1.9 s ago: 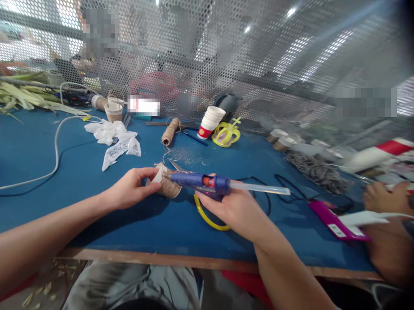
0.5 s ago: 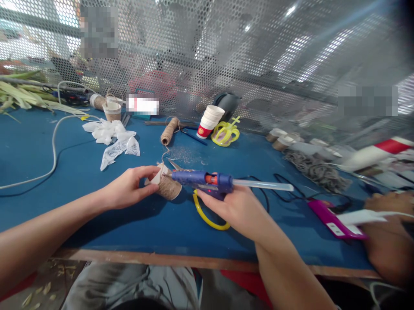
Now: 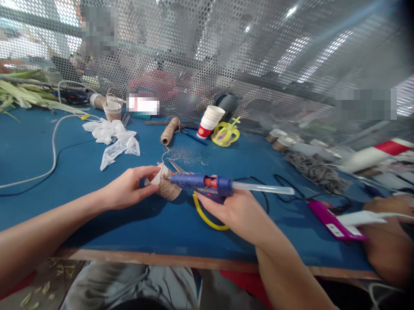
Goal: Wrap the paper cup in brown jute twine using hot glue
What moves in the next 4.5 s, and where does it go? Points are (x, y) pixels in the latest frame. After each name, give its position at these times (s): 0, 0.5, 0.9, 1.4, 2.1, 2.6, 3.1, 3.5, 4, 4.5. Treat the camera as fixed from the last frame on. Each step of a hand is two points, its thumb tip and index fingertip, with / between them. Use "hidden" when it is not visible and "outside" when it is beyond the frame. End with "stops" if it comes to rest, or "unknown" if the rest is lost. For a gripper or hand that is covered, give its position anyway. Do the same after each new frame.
blue hot glue gun: (207, 184) (205, 186) (210, 181) (210, 178) (210, 175) (212, 177) (212, 177) (213, 178) (209, 180) (208, 172)
right hand: (201, 191)/(198, 195) (200, 195)/(194, 198) (202, 189)/(198, 192) (201, 186)/(196, 189) (201, 185)/(202, 191) (201, 186)/(200, 189) (201, 186)/(201, 190) (201, 187)/(201, 192) (201, 190)/(197, 195) (200, 182)/(203, 191)

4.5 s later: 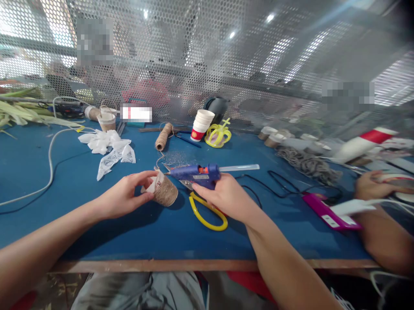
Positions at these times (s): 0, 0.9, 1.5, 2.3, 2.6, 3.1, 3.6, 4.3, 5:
twine-wrapped paper cup: (163, 189) (164, 190) (165, 191) (166, 195) (168, 197) (170, 199) (169, 197) (162, 198) (164, 196)
blue hot glue gun: (199, 174) (199, 157) stops
brown jute twine strand: (158, 162) (158, 162) (152, 163) (180, 162) (180, 164) (175, 168) (172, 168) (160, 169) (162, 163)
left hand: (154, 193)/(160, 174) (154, 192)/(160, 175) (154, 195)/(163, 180) (157, 193)/(159, 193) (156, 195)/(159, 194) (155, 200)/(162, 197) (155, 202)/(160, 196) (159, 196)/(156, 199) (158, 195)/(154, 199)
right hand: (193, 184)/(197, 193) (200, 155)/(205, 165) (151, 165)/(153, 170) (181, 158)/(184, 165) (180, 161)/(182, 167) (172, 167)/(176, 174) (172, 170)/(173, 178) (164, 173)/(166, 178) (162, 165)/(163, 159)

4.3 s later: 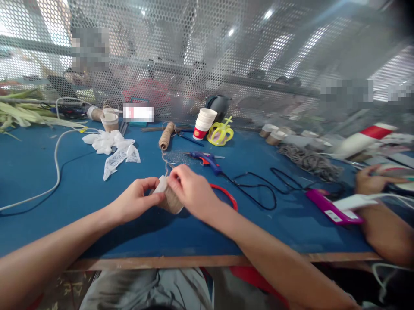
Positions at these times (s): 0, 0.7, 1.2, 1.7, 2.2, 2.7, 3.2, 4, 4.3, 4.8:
twine-wrapped paper cup: (169, 197) (172, 195) (170, 192) (172, 192) (187, 229) (189, 219) (177, 193) (168, 183) stops
blue hot glue gun: (207, 158) (207, 158) (207, 158) (207, 158) (207, 158) (207, 158) (206, 153) (202, 176) (198, 178) (199, 179)
brown jute twine strand: (168, 168) (167, 162) (162, 162) (162, 162) (158, 176) (159, 173) (144, 166) stops
left hand: (167, 195)/(164, 198) (166, 194)/(162, 198) (165, 191)/(160, 194) (166, 192)/(163, 195) (175, 232)/(174, 236) (172, 220)/(166, 223) (166, 197)/(161, 199) (161, 184)/(162, 185) (161, 184)/(160, 188) (161, 184)/(159, 189)
right hand: (171, 172)/(172, 177) (167, 164)/(167, 159) unknown

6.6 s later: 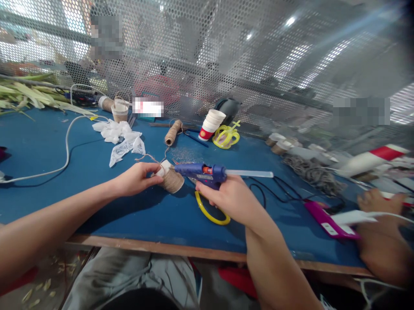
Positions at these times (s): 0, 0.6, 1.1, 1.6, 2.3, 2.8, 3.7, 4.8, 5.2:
right hand: (200, 182)/(203, 194) (201, 182)/(206, 194) (201, 183)/(205, 195) (198, 187)/(208, 201) (201, 184)/(209, 198) (201, 184)/(208, 196) (202, 183)/(207, 195) (200, 187)/(208, 200) (200, 181)/(211, 194)

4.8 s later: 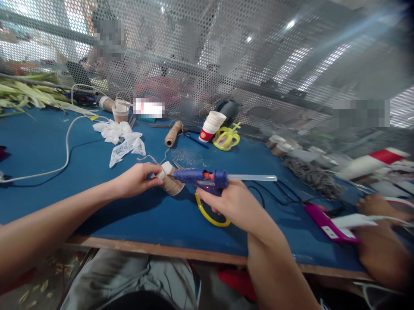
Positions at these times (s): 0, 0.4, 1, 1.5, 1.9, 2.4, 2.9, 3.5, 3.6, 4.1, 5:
twine-wrapped paper cup: (171, 180) (171, 180) (172, 179) (172, 178) (173, 191) (178, 187) (177, 190) (179, 192) (180, 192) (179, 190) (175, 192)
blue hot glue gun: (204, 177) (207, 172) (215, 155) (204, 158) (212, 161) stops
brown jute twine strand: (151, 158) (151, 158) (151, 158) (151, 158) (154, 162) (181, 162) (183, 165) (182, 165) (183, 165) (185, 163) (178, 164)
left hand: (164, 180)/(160, 184) (163, 180)/(158, 184) (162, 179)/(159, 182) (162, 179)/(162, 181) (165, 185)/(166, 185) (167, 187)/(170, 185) (168, 188)/(169, 189) (168, 191)/(170, 194) (167, 192)/(170, 195) (168, 194)/(172, 191) (171, 191)/(167, 195)
right hand: (200, 188)/(208, 202) (201, 183)/(211, 196) (203, 163)/(208, 167) (205, 155)/(207, 154) (155, 173)/(156, 172) (183, 163)/(185, 167) (185, 166)/(188, 170) (183, 168)/(185, 173) (183, 168)/(186, 174) (185, 165)/(186, 174) (180, 172)/(183, 179)

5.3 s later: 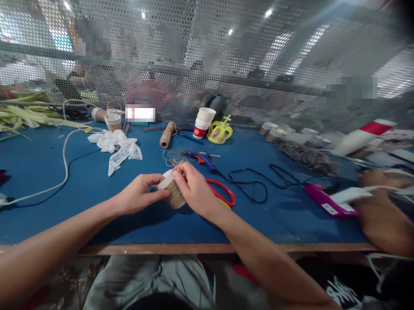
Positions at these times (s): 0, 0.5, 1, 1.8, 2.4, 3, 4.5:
twine-wrapped paper cup: (173, 191) (171, 193) (178, 188) (190, 219) (185, 191) (176, 183) (170, 180)
blue hot glue gun: (204, 158) (204, 158) (204, 157) (203, 157) (203, 157) (207, 148) (201, 175)
brown jute twine strand: (173, 164) (170, 166) (164, 160) (162, 176) stops
left hand: (170, 191)/(167, 195) (168, 188)/(163, 196) (169, 189)/(168, 194) (177, 219)/(178, 222) (171, 193)/(165, 198) (168, 185)/(163, 190) (164, 180)/(163, 184)
right hand: (175, 171)/(176, 176) (170, 177)/(172, 182) (206, 161)/(208, 162) (153, 166)/(151, 176) (205, 155)/(206, 159) (205, 163)/(206, 161) (196, 185)/(197, 189)

